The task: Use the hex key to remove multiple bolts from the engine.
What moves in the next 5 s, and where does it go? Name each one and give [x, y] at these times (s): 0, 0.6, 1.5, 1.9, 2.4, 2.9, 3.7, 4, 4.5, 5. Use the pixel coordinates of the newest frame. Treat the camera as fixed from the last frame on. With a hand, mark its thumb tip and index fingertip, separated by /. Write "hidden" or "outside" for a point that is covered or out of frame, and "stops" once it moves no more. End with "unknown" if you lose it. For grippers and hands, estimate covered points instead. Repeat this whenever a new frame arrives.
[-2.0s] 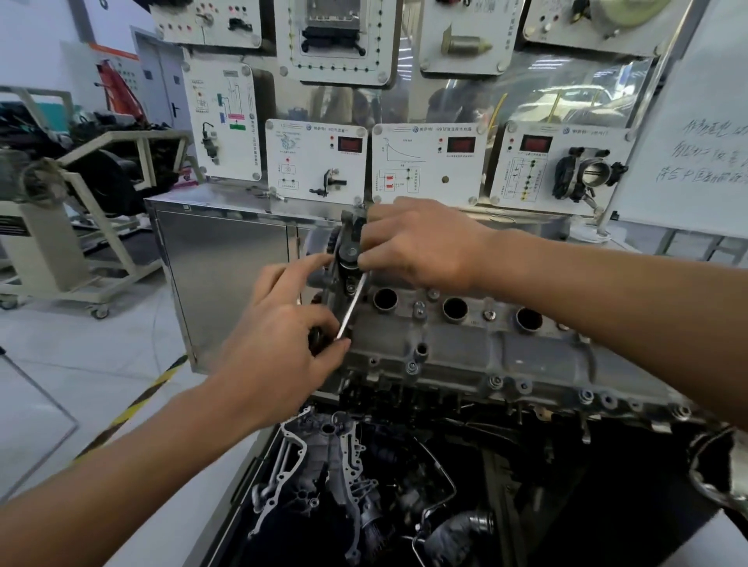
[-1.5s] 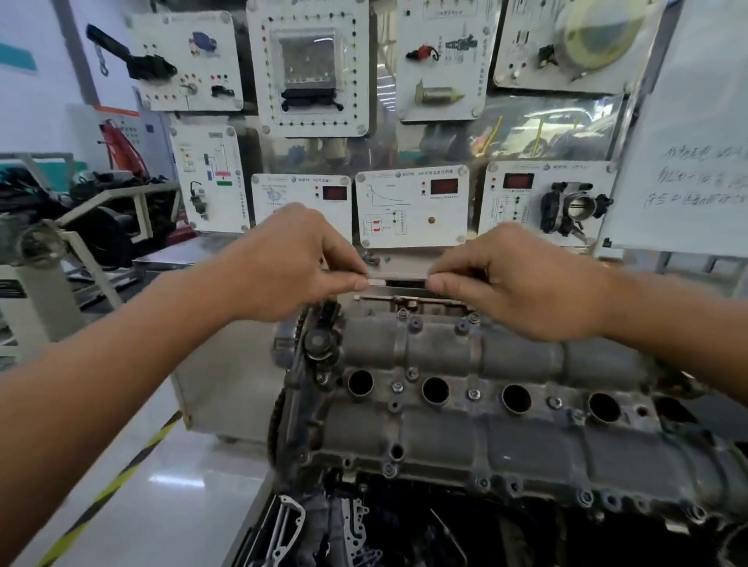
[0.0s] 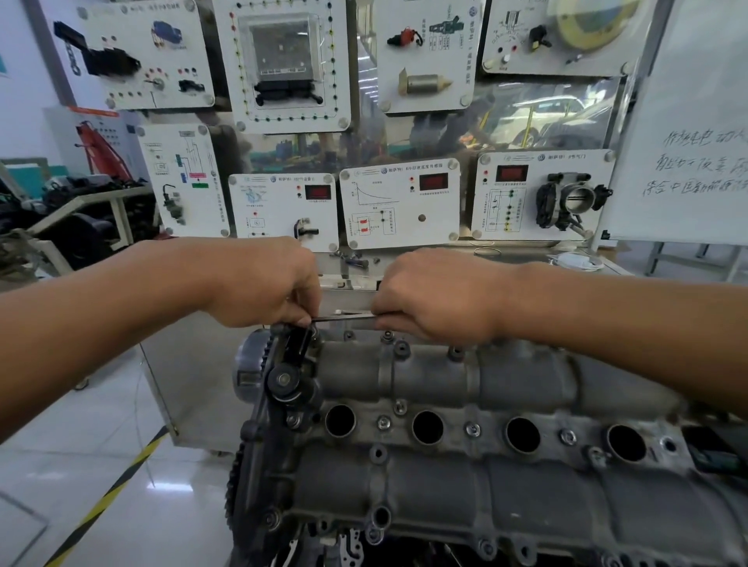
silver L-shaped hex key: [347, 317] [331, 291] [290, 262] [272, 248] [287, 275] [303, 302] [400, 286] [409, 291] [417, 299] [417, 301]
left hand: [311, 321]/[317, 327] [316, 318]/[311, 323] [308, 315]/[321, 310] [302, 318]/[313, 317] [309, 317]/[293, 314] [305, 316]/[310, 319] [378, 291]/[421, 250] [399, 316]/[401, 314] [394, 318]/[399, 326] [393, 323]/[398, 329]
right hand: [365, 318]/[387, 318] [343, 271]/[362, 269] [293, 251]/[297, 260] [298, 246]/[253, 216] [265, 259]/[280, 280] [286, 269]/[303, 298] [408, 242]/[407, 253] [435, 256]/[430, 262] [451, 276]/[439, 278] [448, 279]/[436, 280]

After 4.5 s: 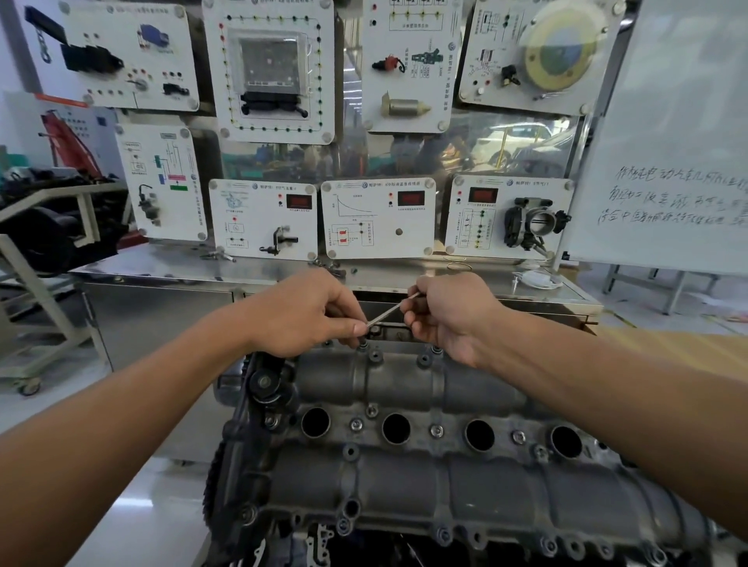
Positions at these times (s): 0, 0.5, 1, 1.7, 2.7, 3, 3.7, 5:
silver L-shaped hex key: [390, 311] [390, 313] [375, 302] [304, 294] [457, 280] [462, 291] [450, 312] [451, 321]
left hand: [369, 327]/[372, 335] [368, 332]/[371, 338] [373, 333]/[366, 344] [307, 260]/[314, 269] [461, 326]/[457, 325] [447, 342]/[450, 322] [439, 341]/[449, 322] [442, 342]/[441, 339]
right hand: [422, 290]/[410, 292] [419, 293]/[408, 294] [383, 264]/[378, 284] [308, 299]/[334, 305] [443, 299]/[457, 322] [444, 301]/[452, 328] [450, 300]/[448, 318] [448, 303]/[457, 319]

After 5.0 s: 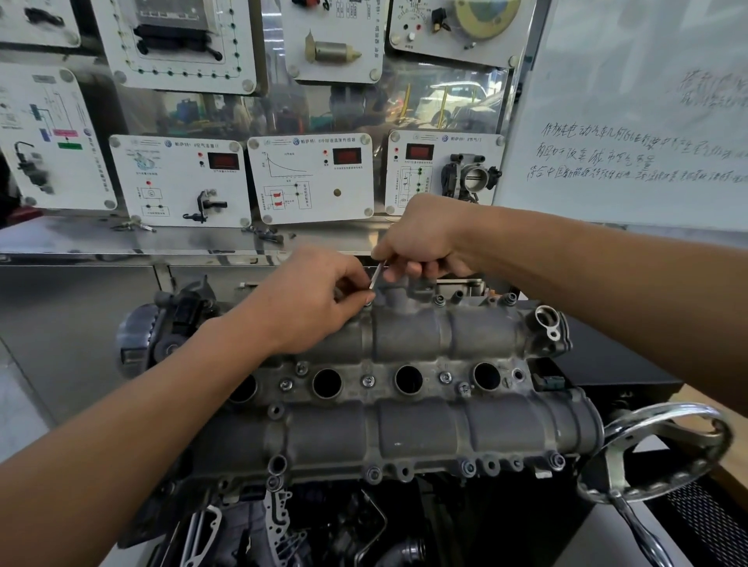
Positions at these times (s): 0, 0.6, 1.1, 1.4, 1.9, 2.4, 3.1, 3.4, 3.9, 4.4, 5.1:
silver L-shaped hex key: [378, 272] [348, 229] [388, 225] [414, 223] [471, 246] [463, 262] [424, 252] [436, 251] [443, 242] [542, 253] [561, 263]
left hand: [370, 294]/[369, 291] [314, 254]/[332, 247] [293, 241]/[288, 257] [363, 174]/[360, 175] [476, 233]/[469, 238] [485, 247]/[488, 221] [400, 212]/[399, 216] [431, 217]/[424, 203] [439, 204]/[441, 208] [561, 230]/[568, 212] [586, 247]/[596, 233]
right hand: [375, 255]/[383, 270] [358, 269]/[375, 282] [325, 275]/[358, 278] [420, 258]/[445, 279] [447, 268]/[451, 282] [443, 273]/[445, 295] [444, 283]/[445, 309] [440, 282]/[441, 305] [441, 261]/[446, 288] [514, 275]/[527, 290] [539, 272]/[543, 285]

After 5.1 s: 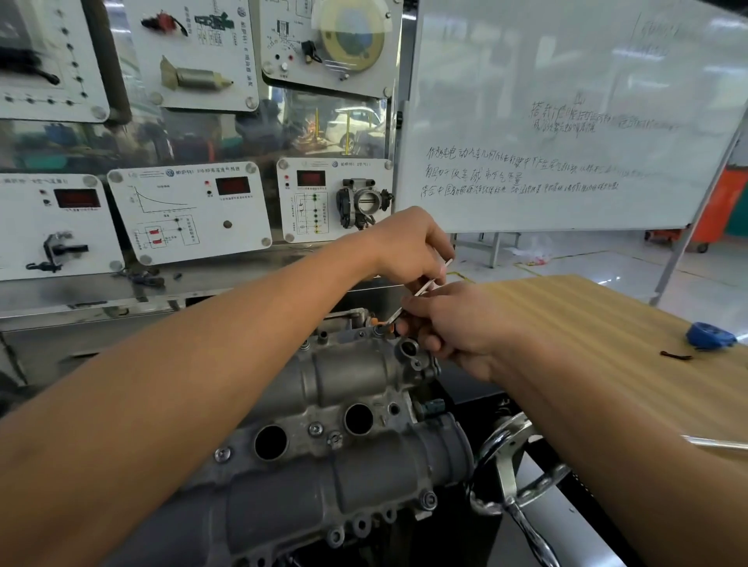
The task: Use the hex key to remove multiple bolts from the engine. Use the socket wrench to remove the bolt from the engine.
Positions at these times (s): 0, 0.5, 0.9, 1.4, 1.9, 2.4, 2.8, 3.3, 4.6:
silver L-shaped hex key: [422, 289] [418, 292] [412, 289] [391, 281] [361, 287] [343, 315] [366, 256] [722, 404] outside
left hand: [442, 271]/[451, 256] [441, 272]/[446, 257] [424, 266]/[432, 249] [394, 252]/[401, 243] [339, 260]/[335, 258] [313, 313]/[316, 309] [344, 283]/[354, 287] [682, 394]/[691, 407] [663, 423]/[666, 437]
right hand: [403, 300]/[405, 313] [392, 309]/[398, 317] [386, 313]/[392, 326] [375, 309]/[385, 329] [369, 313]/[378, 326] [368, 317]/[384, 326] [387, 229]/[415, 269] outside outside

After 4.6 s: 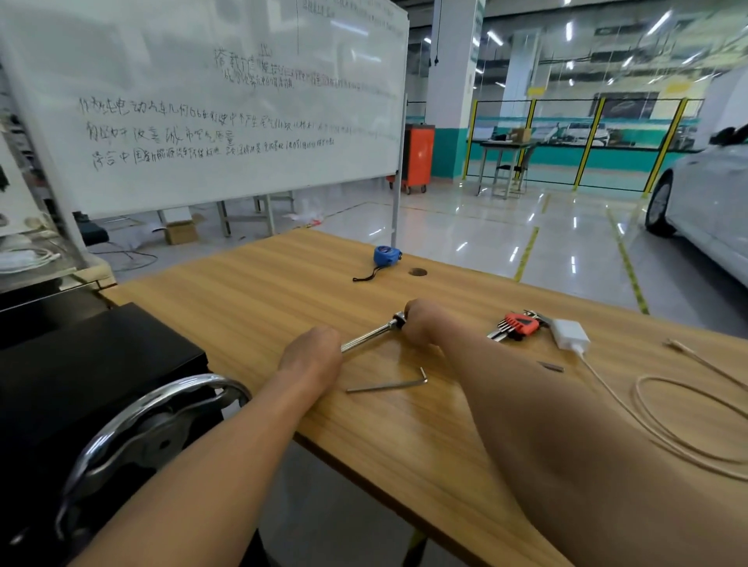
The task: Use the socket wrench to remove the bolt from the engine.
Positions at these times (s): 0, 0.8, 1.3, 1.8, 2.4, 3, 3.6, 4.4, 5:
chrome socket wrench extension bar: [367, 337] [47, 170] hidden hidden hidden hidden hidden hidden hidden
left hand: [329, 345]/[332, 357] [71, 258]/[95, 259] outside outside outside outside outside unknown
right hand: [403, 327]/[405, 324] outside/[19, 139] unknown

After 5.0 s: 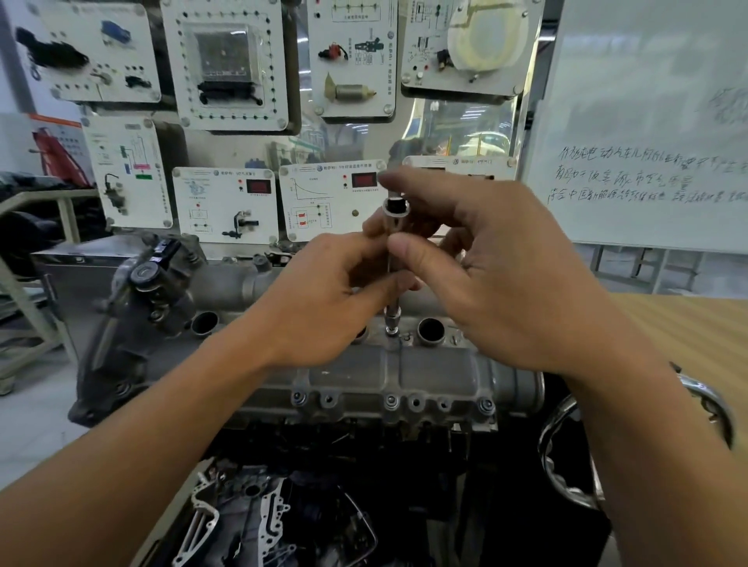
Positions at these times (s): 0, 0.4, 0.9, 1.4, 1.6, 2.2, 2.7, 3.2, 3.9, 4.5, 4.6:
chrome socket wrench extension bar: [394, 265] [400, 262] [416, 264] [401, 264] [406, 265] [412, 261] [405, 262] [397, 270] [394, 269] [390, 265] [396, 263]
left hand: [416, 272]/[426, 273] [440, 265]/[432, 273] [450, 270]/[440, 262] [427, 280]/[412, 254] [436, 274]/[430, 255] [444, 267]/[414, 290] [438, 274]/[414, 249] [444, 279]/[432, 288] [431, 274]/[427, 280] [428, 283]/[432, 280] [412, 281]/[421, 274]
right hand: [390, 235]/[378, 162] [380, 201]/[398, 146] [389, 204]/[408, 147] [386, 213]/[397, 177] [386, 210]/[393, 179] [400, 191]/[410, 165] [390, 209]/[411, 172] [373, 222]/[383, 192] [379, 232]/[376, 196] [366, 242]/[378, 240] [380, 239]/[371, 232]

